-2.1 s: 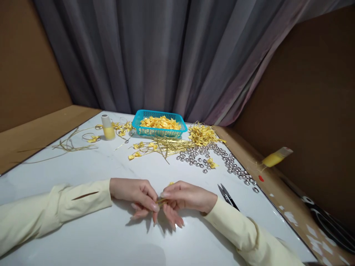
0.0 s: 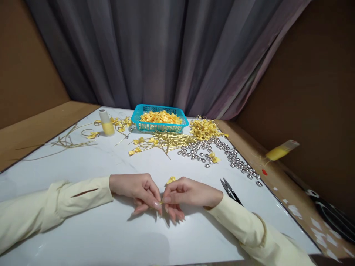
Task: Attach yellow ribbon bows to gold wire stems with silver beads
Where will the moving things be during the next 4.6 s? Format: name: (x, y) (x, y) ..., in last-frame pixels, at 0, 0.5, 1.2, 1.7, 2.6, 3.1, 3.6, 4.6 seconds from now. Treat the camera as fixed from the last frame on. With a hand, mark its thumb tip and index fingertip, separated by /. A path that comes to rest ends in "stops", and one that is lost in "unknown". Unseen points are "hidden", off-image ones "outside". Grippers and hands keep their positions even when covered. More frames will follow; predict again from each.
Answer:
gold wire stem: (161, 202) (161, 205) (159, 214) (160, 213) (158, 215) (157, 216) (160, 217) (155, 219)
left hand: (160, 208)/(160, 217) (158, 213)/(154, 214) (156, 224)/(149, 217) (159, 220)/(153, 220) (153, 224)/(147, 224) (153, 225)/(146, 223) (155, 224)/(151, 227) (153, 227)/(144, 229)
right hand: (163, 199)/(168, 209) (163, 201)/(171, 212) (163, 214)/(173, 221) (163, 214)/(174, 221) (160, 223)/(173, 224) (158, 224)/(173, 226) (159, 223)/(172, 225) (157, 223)/(170, 224)

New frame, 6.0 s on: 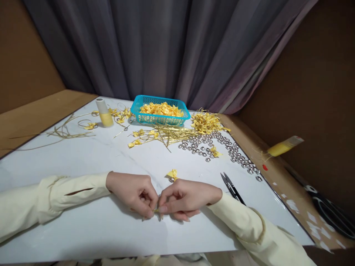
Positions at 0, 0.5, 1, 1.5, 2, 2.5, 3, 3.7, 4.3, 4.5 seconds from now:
gold wire stem: (156, 211) (155, 211) (159, 206) (158, 208) (159, 208) (159, 208) (160, 206) stops
left hand: (152, 220)/(142, 219) (151, 215)/(144, 214) (157, 214)/(149, 216) (156, 216)/(151, 219) (159, 215)/(152, 218) (157, 213)/(155, 219) (159, 212)/(154, 216) (159, 213)/(156, 217) (158, 210)/(151, 211) (157, 211)/(151, 211)
right hand: (161, 212)/(163, 217) (158, 212)/(165, 219) (160, 203)/(166, 210) (161, 206)/(169, 214) (160, 207)/(170, 215) (158, 207)/(169, 216) (163, 209)/(165, 220) (164, 208)/(163, 221) (163, 211)/(161, 209) (162, 207)/(168, 216)

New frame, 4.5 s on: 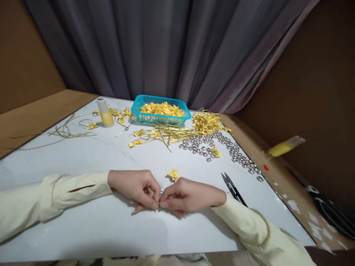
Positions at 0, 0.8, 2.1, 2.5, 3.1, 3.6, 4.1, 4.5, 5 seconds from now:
gold wire stem: (159, 204) (163, 199) (163, 196) (162, 201) (165, 199) (161, 199) (162, 198) (166, 192) (187, 181)
left hand: (158, 210)/(152, 211) (163, 202)/(159, 210) (164, 202)/(156, 209) (162, 206)/(154, 212) (163, 208)/(153, 212) (162, 207)/(153, 211) (160, 204)/(155, 209) (166, 197)/(161, 203) (181, 160)/(180, 160)
right hand: (163, 207)/(168, 216) (168, 198)/(168, 211) (169, 204)/(160, 200) (165, 204)/(161, 203) (167, 204)/(160, 206) (170, 200)/(161, 206) (168, 198)/(161, 205) (174, 191)/(165, 198) (196, 181)/(188, 187)

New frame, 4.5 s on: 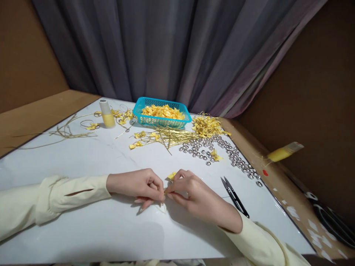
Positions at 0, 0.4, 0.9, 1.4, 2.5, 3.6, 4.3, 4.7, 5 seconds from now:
gold wire stem: (165, 195) (187, 185) (186, 182) (181, 184) (182, 177) (183, 179) (185, 183) (185, 183) (185, 180)
yellow ribbon bow with silver bead: (172, 176) (175, 180) (176, 186) (180, 172) stops
left hand: (165, 200)/(160, 206) (181, 163)/(180, 163) (179, 179)/(174, 180) (180, 168)/(176, 171) (181, 178)/(180, 176) (183, 173)/(178, 172) (183, 177)/(180, 176) (183, 176)/(181, 176) (183, 174)/(179, 174)
right hand: (173, 194)/(164, 201) (196, 185)/(187, 191) (193, 177)/(188, 185) (186, 177)/(183, 185) (186, 176)/(180, 182) (187, 173)/(186, 173) (184, 171)/(184, 181) (184, 171)/(183, 180) (185, 171)/(187, 180)

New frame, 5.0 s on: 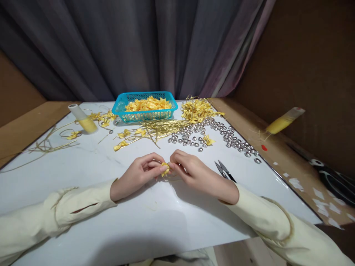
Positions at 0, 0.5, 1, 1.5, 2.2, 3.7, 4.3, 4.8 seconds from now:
gold wire stem: (171, 173) (170, 174) (170, 179) (173, 158) (169, 174) (173, 185) (173, 193) (172, 177)
yellow ribbon bow with silver bead: (165, 169) (166, 173) (166, 172) (160, 160) (162, 168) stops
left hand: (168, 167)/(165, 168) (167, 166)/(165, 174) (167, 165)/(167, 174) (160, 155)/(156, 166) (170, 179)/(168, 182) (173, 189)/(173, 195) (171, 198)/(171, 204) (169, 184)/(169, 190)
right hand: (170, 163)/(174, 172) (171, 165)/(174, 175) (171, 167)/(174, 176) (176, 153)/(179, 165) (166, 171)/(176, 181) (169, 180)/(180, 192) (176, 190)/(177, 193) (175, 181)/(169, 178)

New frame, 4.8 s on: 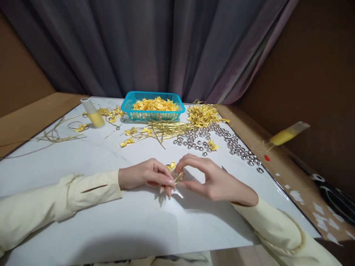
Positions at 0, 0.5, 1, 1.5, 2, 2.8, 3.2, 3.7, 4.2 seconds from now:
gold wire stem: (178, 178) (175, 184) (175, 183) (176, 183) (176, 183) (176, 180) (176, 183) (175, 189) (176, 180)
left hand: (175, 184)/(174, 190) (174, 180)/(171, 187) (173, 181)/(170, 188) (174, 181)/(173, 188) (173, 174)/(174, 184) (172, 174)/(172, 182) (173, 182)/(174, 190) (174, 188)/(175, 195) (177, 181)/(174, 190)
right hand: (181, 182)/(176, 178) (183, 176)/(172, 178) (182, 174)/(172, 177) (183, 173)/(173, 179) (181, 172)/(174, 177) (181, 172)/(174, 174) (177, 183)/(178, 188) (179, 186)/(176, 192) (180, 179)/(176, 187)

